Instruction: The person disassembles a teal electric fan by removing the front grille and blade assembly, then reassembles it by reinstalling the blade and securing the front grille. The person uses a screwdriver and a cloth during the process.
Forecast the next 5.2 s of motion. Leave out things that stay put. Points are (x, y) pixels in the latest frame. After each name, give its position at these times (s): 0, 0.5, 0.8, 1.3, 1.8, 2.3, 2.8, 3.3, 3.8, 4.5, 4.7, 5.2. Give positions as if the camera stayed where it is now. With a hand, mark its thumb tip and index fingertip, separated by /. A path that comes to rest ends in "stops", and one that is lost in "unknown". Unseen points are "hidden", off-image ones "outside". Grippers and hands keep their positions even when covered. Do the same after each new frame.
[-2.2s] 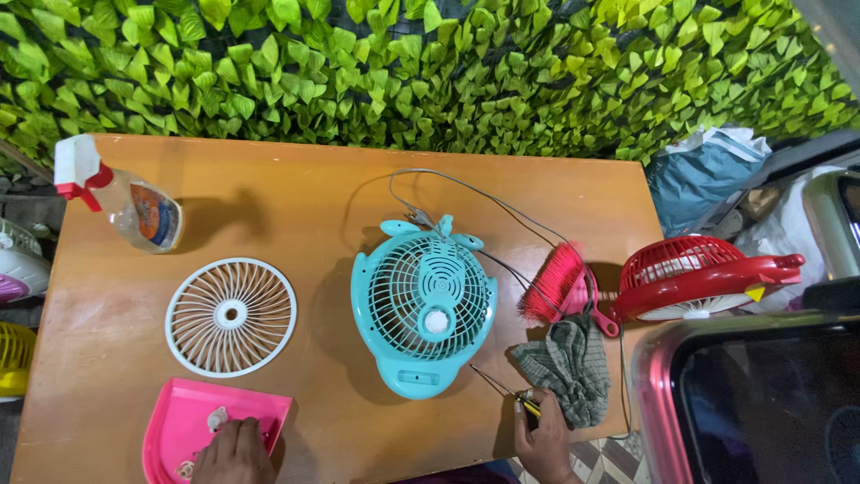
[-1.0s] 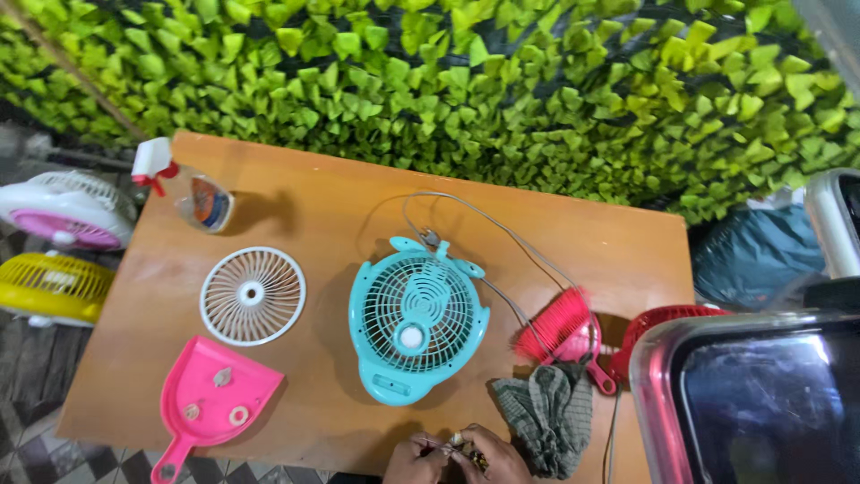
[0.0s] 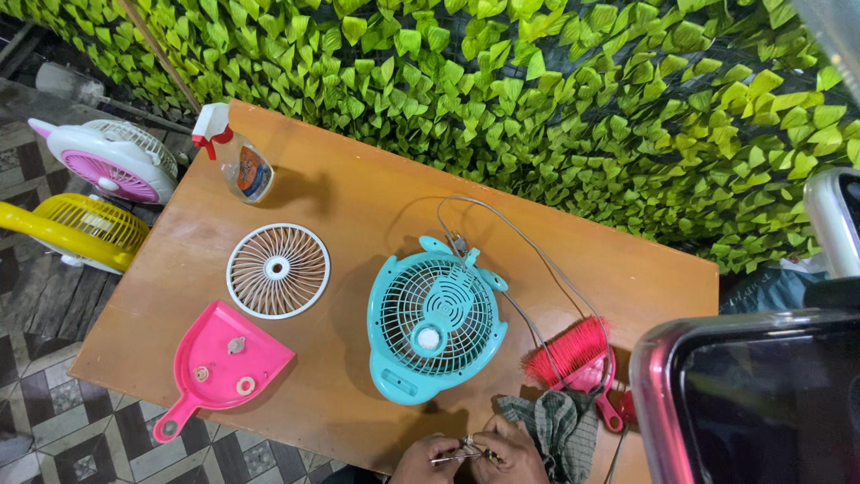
yellow and black screwdriver: (478, 452) (492, 442) (489, 441) (489, 453) (485, 467) (534, 363) (510, 336) (516, 328) (524, 323) (557, 339) (548, 337) (548, 337)
left hand: (462, 455)/(465, 449) (460, 446)/(465, 439) (459, 442)/(469, 439) (457, 451)/(465, 446) (457, 452)/(460, 451) (384, 395)/(371, 391) (390, 382)/(392, 389) (390, 383)/(392, 396) stops
right hand: (477, 460)/(472, 442) (474, 440)/(479, 426) (470, 446)/(467, 435) (468, 454)/(470, 442) (479, 464)/(482, 451) (520, 357)/(525, 353) (501, 338)/(504, 332) (498, 335)/(503, 334) (510, 326)/(508, 328) (547, 335)/(555, 334) (538, 332)/(547, 332) (537, 331)/(550, 328)

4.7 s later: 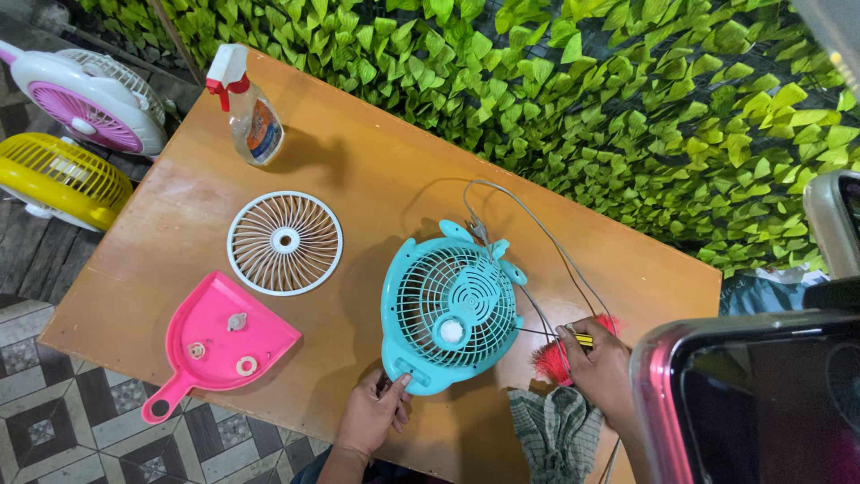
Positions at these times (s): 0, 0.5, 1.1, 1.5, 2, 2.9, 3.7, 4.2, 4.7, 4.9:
yellow and black screwdriver: (570, 337) (570, 338) (569, 339) (565, 356) (574, 364) (562, 329) (563, 336) (564, 329) stops
right hand: (562, 332)/(568, 332) (561, 331)/(572, 329) (560, 333)/(572, 330) (562, 358)/(573, 349) (568, 358)/(576, 361) (553, 330)/(569, 321) (558, 344)/(566, 325) (554, 327)/(571, 326) stops

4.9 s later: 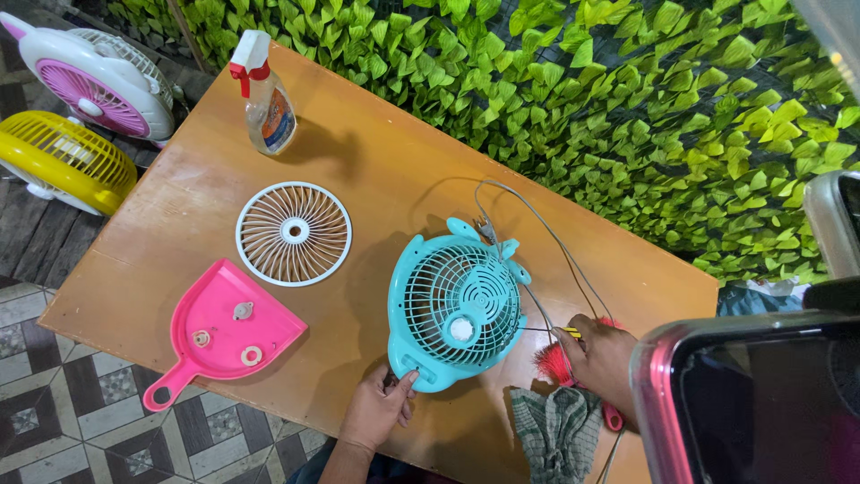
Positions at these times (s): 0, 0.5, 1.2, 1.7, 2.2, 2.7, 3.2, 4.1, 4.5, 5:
yellow and black screwdriver: (567, 331) (568, 333) (569, 334) (568, 333) (565, 325) (559, 326) (567, 326) (552, 341) (562, 329) (557, 330)
left hand: (415, 374)/(410, 384) (415, 373)/(411, 384) (416, 372)/(413, 380) (415, 372)/(412, 380) (416, 372)/(410, 381) (416, 371)/(410, 380) (412, 368)/(407, 365) (413, 356)/(405, 346) stops
right hand: (561, 334)/(574, 334) (566, 337)/(582, 337) (565, 339)/(577, 330) (562, 336)/(577, 328) (560, 327)/(577, 323) (554, 323)/(575, 317) (568, 332)/(583, 327) (548, 348)/(550, 333) (558, 336)/(570, 319) (556, 338)/(558, 323)

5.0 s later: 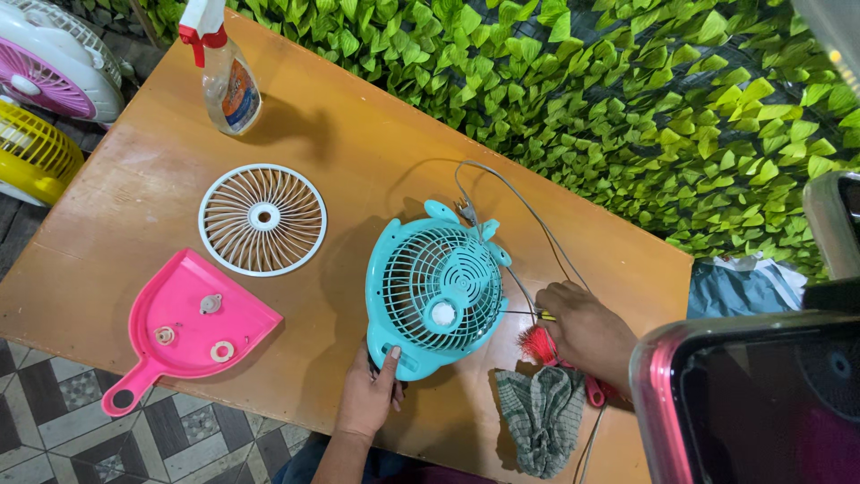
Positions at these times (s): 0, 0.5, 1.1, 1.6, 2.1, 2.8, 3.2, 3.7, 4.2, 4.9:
left hand: (396, 348)/(386, 332) (400, 349)/(387, 332) (400, 349)/(390, 336) (400, 350)/(389, 336) (398, 348)/(387, 338) (399, 351)/(385, 334) (399, 350)/(384, 335) (398, 350)/(386, 335) (399, 350)/(388, 339) (398, 349)/(391, 356)
right hand: (542, 323)/(544, 307) (543, 323)/(548, 308) (540, 316)/(559, 314) (541, 320)/(559, 311) (548, 324)/(562, 318) (549, 319)/(568, 314) (545, 317)/(562, 324) (542, 318)/(564, 320) (537, 323)/(560, 323) (539, 322)/(553, 322)

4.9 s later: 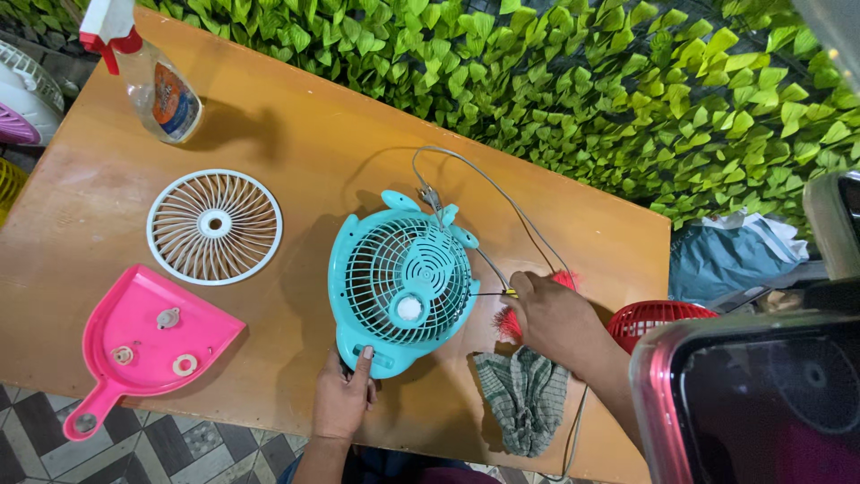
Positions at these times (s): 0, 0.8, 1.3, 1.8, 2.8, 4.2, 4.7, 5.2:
teal electric fan: (402, 286) (403, 286) (404, 284) (393, 286) (406, 297) (401, 295) (448, 299) (444, 301)
yellow and black screwdriver: (508, 293) (485, 295) (499, 295) (511, 291) (505, 373) (420, 383) (519, 349) (416, 406)
left hand: (370, 348)/(365, 355) (372, 349)/(366, 356) (371, 349)/(363, 345) (362, 350)/(357, 352) (214, 394)/(201, 386) (277, 352)/(265, 340) (344, 369)/(337, 363) (382, 413)/(382, 396)
right hand: (507, 305)/(522, 302) (480, 296)/(509, 305) (499, 297)/(521, 305) (519, 280)/(531, 302) (503, 381)/(516, 368) (395, 373)/(394, 377) (512, 347)/(512, 347) (395, 402)/(396, 399)

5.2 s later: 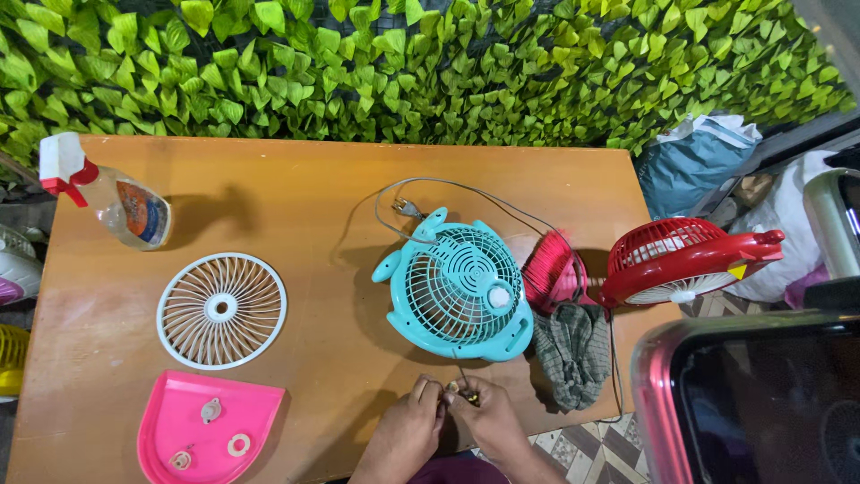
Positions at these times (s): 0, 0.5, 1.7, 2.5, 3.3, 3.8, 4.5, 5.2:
yellow and black screwdriver: (469, 393) (470, 394) (481, 362) (497, 353) (553, 376) (531, 360) (523, 353) (490, 345)
left hand: (441, 409)/(435, 395) (438, 415)/(431, 406) (399, 402)/(397, 398) (402, 403)/(398, 401) (411, 358)/(402, 346) (429, 332)/(417, 342) stops
right hand: (449, 396)/(449, 394) (450, 402)/(452, 400) (472, 361)/(480, 347) (473, 344)/(483, 353) (545, 379)/(550, 366) (526, 368)/(536, 352) (516, 360)/(525, 345) (485, 352)/(509, 348)

